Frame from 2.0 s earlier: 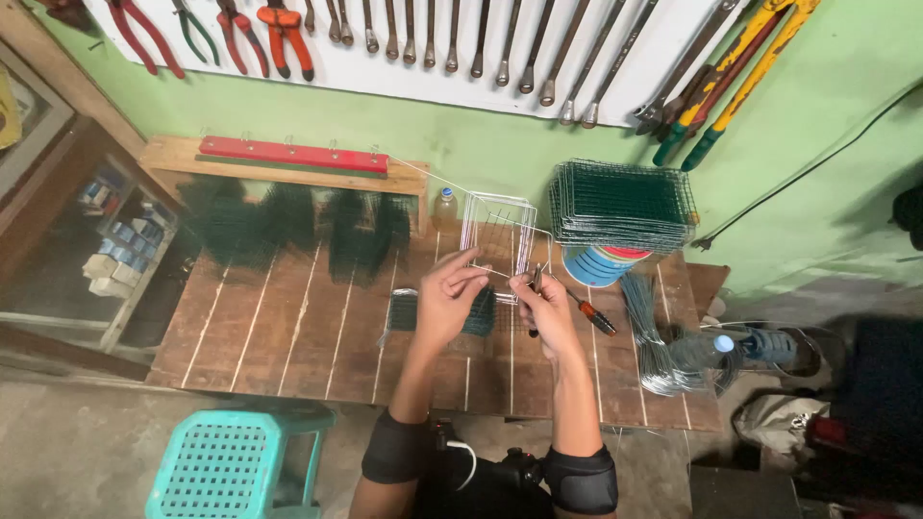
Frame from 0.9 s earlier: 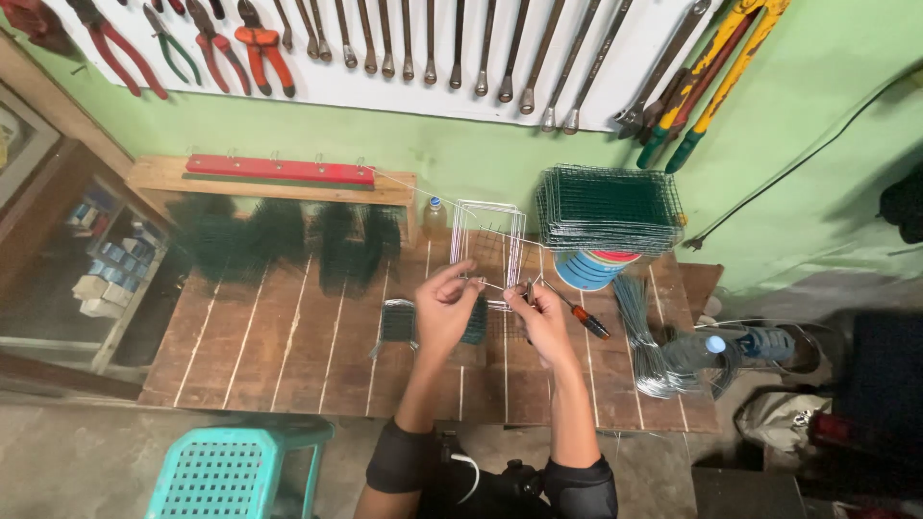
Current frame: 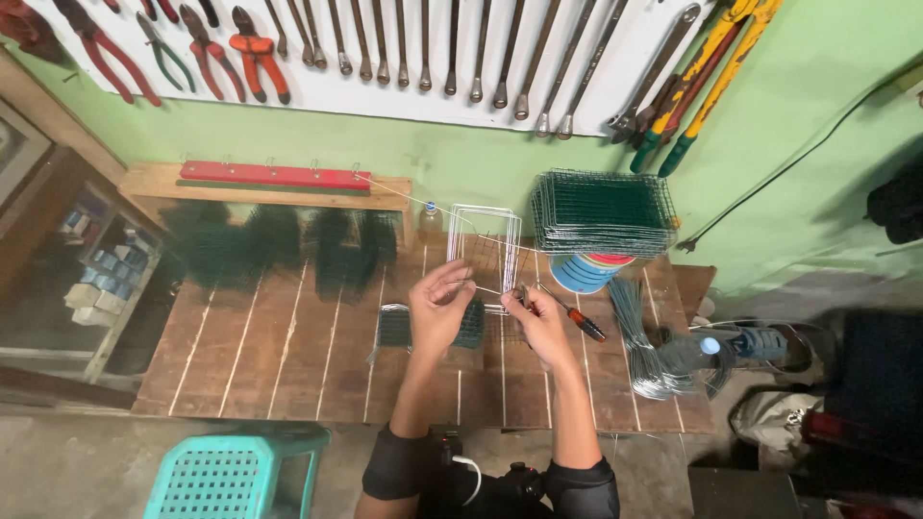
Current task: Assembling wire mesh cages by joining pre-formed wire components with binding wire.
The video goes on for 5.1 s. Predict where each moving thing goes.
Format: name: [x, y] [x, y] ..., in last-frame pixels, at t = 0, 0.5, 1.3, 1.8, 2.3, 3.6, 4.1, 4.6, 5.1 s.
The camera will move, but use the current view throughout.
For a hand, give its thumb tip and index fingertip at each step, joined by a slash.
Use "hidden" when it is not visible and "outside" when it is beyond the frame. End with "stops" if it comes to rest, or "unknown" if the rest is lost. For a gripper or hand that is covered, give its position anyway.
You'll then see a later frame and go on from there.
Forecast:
small green mesh panel: [487, 264] [472, 248] [446, 257] [443, 257] [443, 263] [443, 257] [438, 252] stops
bent wire frame with long tail: [505, 248] [490, 234] [448, 241] [448, 241] [446, 245] [448, 241] stops
red and black handled pliers: [525, 301] [519, 290] [473, 288] [468, 291] stops
left hand: [472, 285]/[462, 262] [463, 282]/[451, 250] [435, 288]/[436, 268] [425, 287]/[431, 265] [422, 285]/[425, 270] [430, 296]/[423, 262] [434, 285]/[425, 261] [435, 288]/[427, 260] [436, 287]/[433, 262]
right hand: [506, 298]/[508, 306] [506, 274]/[504, 282] [459, 280]/[459, 285] [455, 282]/[456, 290] [443, 286]/[446, 295] [447, 280]/[446, 286] [446, 281]/[450, 294] stops

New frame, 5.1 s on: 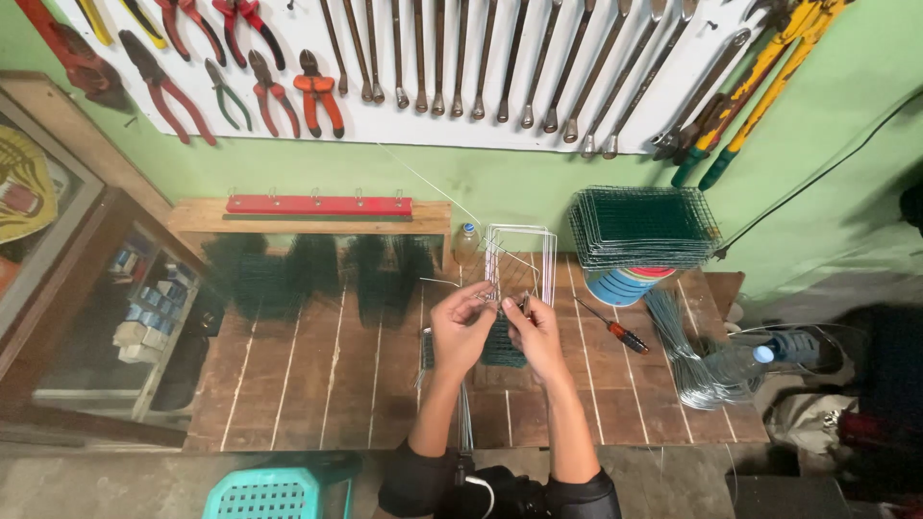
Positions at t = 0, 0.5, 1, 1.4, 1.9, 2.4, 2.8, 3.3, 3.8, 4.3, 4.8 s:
small green mesh panel: [498, 270] [475, 275] [465, 287] [511, 275] [512, 273] [520, 272] [518, 275] [513, 274] [513, 279] [495, 280] [496, 278]
bent wire frame with long tail: [509, 261] [492, 282] [496, 325] [508, 294] [518, 297] [522, 296] [522, 299] stops
red and black handled pliers: [522, 307] [520, 314] [534, 311] [552, 307] [554, 318] [561, 314] [558, 321] [560, 320] [562, 321] [552, 328] [555, 327]
left hand: [494, 307]/[490, 282] [466, 291]/[460, 265] [463, 300]/[452, 269] [490, 315]/[489, 288] [487, 299]/[485, 287] [502, 309]/[495, 278] [500, 302]/[493, 280] [496, 306]/[495, 282] [498, 307]/[494, 279] [512, 310]/[510, 289] [518, 312]/[513, 285]
right hand: [508, 303]/[511, 317] [503, 310]/[509, 325] [517, 304]/[514, 316] [539, 289]/[526, 295] [537, 297]/[528, 305] [544, 295]/[538, 308] [542, 302]/[531, 303] [545, 301]/[534, 303] [542, 302]/[530, 303] [536, 308]/[529, 320] [540, 308]/[533, 317]

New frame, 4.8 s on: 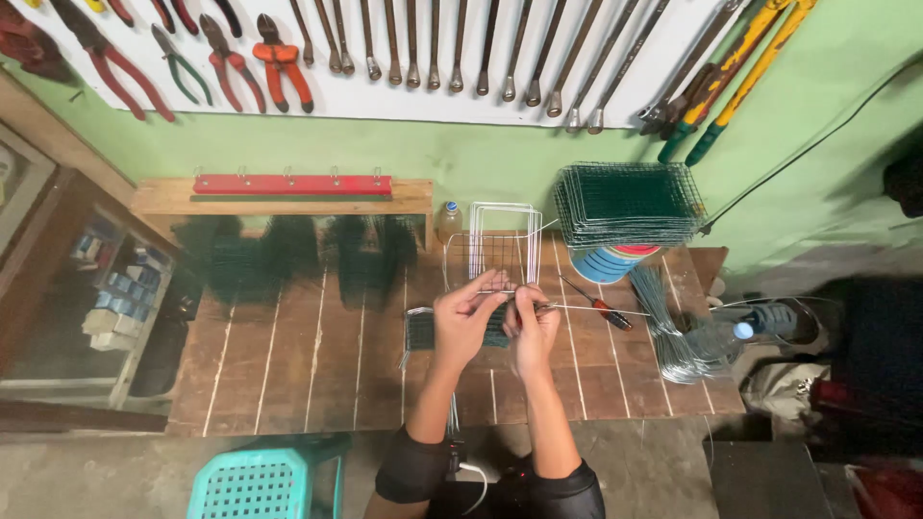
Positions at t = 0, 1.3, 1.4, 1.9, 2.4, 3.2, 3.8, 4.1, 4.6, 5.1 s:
small green mesh panel: [477, 262] [486, 259] [485, 257] [483, 256] [485, 255] [495, 254] [516, 239] [500, 262] [488, 271] [422, 315]
bent wire frame with long tail: [499, 288] [505, 282] [504, 282] [507, 279] [509, 280] [510, 279] [539, 260] [528, 279] [507, 285] [447, 324]
red and black handled pliers: [538, 310] [542, 301] [541, 300] [538, 303] [536, 301] [545, 298] [566, 300] [571, 294] [530, 310] [483, 361]
left hand: [500, 296]/[496, 268] [503, 289]/[499, 265] [506, 297]/[498, 260] [506, 285]/[495, 258] [505, 285]/[491, 256] [485, 279]/[464, 243] [468, 268]/[457, 233] [476, 280]/[473, 244] [474, 303]/[457, 261] [411, 338]/[394, 306]
right hand: [523, 292]/[516, 301] [524, 284]/[518, 302] [524, 283]/[516, 295] [522, 286]/[513, 298] [519, 285]/[508, 294] [526, 282]/[516, 288] [550, 276]/[551, 260] [540, 294]/[534, 279] [518, 307]/[513, 285] [465, 364]/[460, 357]

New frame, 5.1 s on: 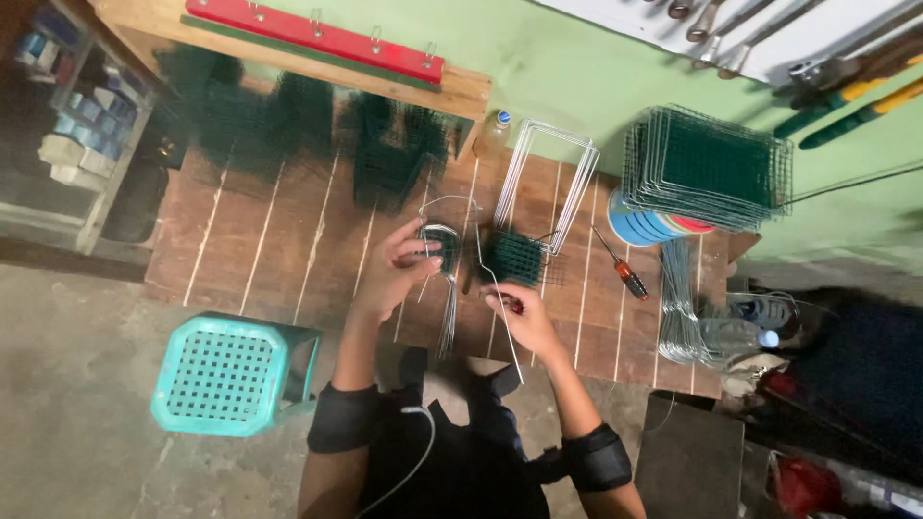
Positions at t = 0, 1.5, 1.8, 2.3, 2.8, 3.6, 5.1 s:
small green mesh panel: [451, 238] [439, 216] [436, 212] [434, 221] [440, 223] [605, 316] [605, 316]
bent wire frame with long tail: [476, 252] [450, 224] [447, 219] [446, 230] [451, 232] [657, 330] [657, 330]
red and black handled pliers: [508, 301] [470, 300] [464, 300] [468, 307] [470, 313] [539, 385] [672, 422]
left hand: [436, 264]/[420, 220] [429, 275]/[426, 263] [426, 273]/[422, 263] [423, 280]/[418, 270] [426, 280]/[423, 269] [472, 342]/[461, 318] [628, 417]/[627, 410]
right hand: [487, 301]/[482, 291] [456, 299]/[461, 286] [454, 301]/[460, 276] [446, 307]/[459, 273] [447, 312]/[465, 279] [525, 392]/[517, 363] [656, 430]/[652, 405]

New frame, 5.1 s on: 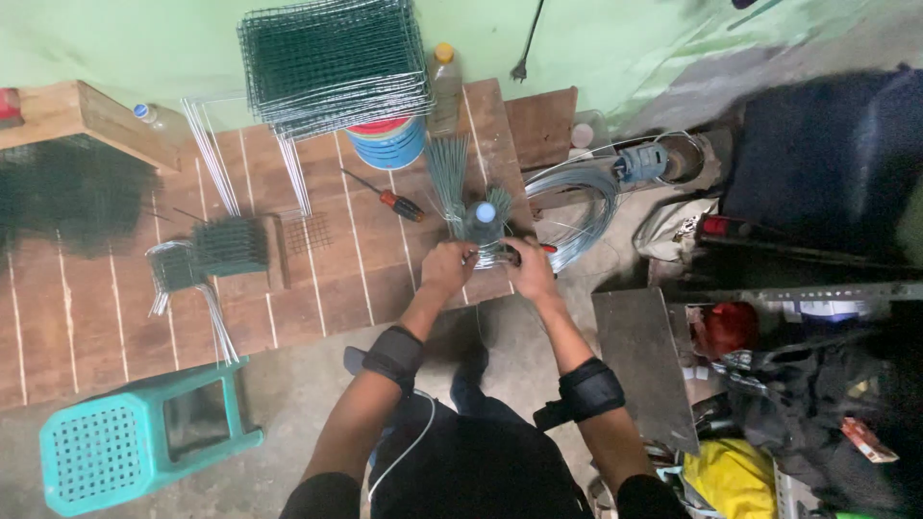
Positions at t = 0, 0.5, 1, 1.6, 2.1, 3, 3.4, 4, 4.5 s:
red and black handled pliers: [525, 251] [497, 226] [474, 184] [473, 151] [470, 99] [467, 171] [466, 207] [297, 179] [143, 99]
bent wire frame with long tail: hidden hidden hidden hidden hidden [415, 116] [405, 149] outside outside
left hand: [476, 257]/[478, 248] [451, 234]/[450, 223] [426, 193]/[417, 181] [418, 163]/[406, 146] [413, 132]/[403, 113] [431, 146]/[422, 117] [414, 188]/[416, 143] outside outside
right hand: [508, 263]/[503, 237] [484, 236]/[481, 219] [464, 191]/[465, 176] [458, 156]/[466, 131] [453, 98]/[457, 87] [442, 181]/[448, 178] [441, 226]/[445, 213] [269, 190]/[258, 170] [112, 121]/[108, 67]

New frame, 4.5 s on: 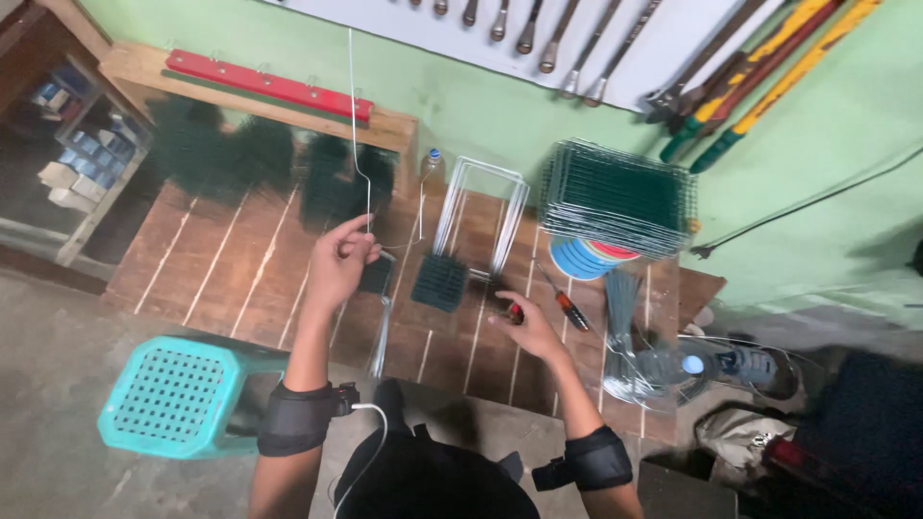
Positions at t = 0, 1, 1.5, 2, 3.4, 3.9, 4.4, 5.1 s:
red and black handled pliers: [512, 311] [483, 276] [488, 273] [490, 273] [496, 277] [493, 279] [505, 266] [487, 262]
bent wire frame with long tail: [375, 216] [348, 209] [341, 205] [342, 206] [340, 208] [338, 210] [359, 211] [384, 216]
small green mesh panel: hidden hidden hidden hidden [459, 272] [455, 271] [460, 267] [440, 260]
left hand: [368, 239]/[368, 218] [345, 236]/[346, 215] [339, 233]/[341, 214] [342, 231]/[343, 213] [339, 237]/[341, 218] [336, 239]/[338, 221] [362, 239]/[360, 219] [398, 235]/[404, 230]
right hand: [492, 320]/[499, 293] [458, 300]/[469, 251] [468, 296]/[476, 248] [471, 301]/[483, 244] [485, 271]/[487, 256] [478, 275]/[477, 263] [488, 263]/[489, 255] [470, 260]/[475, 255]

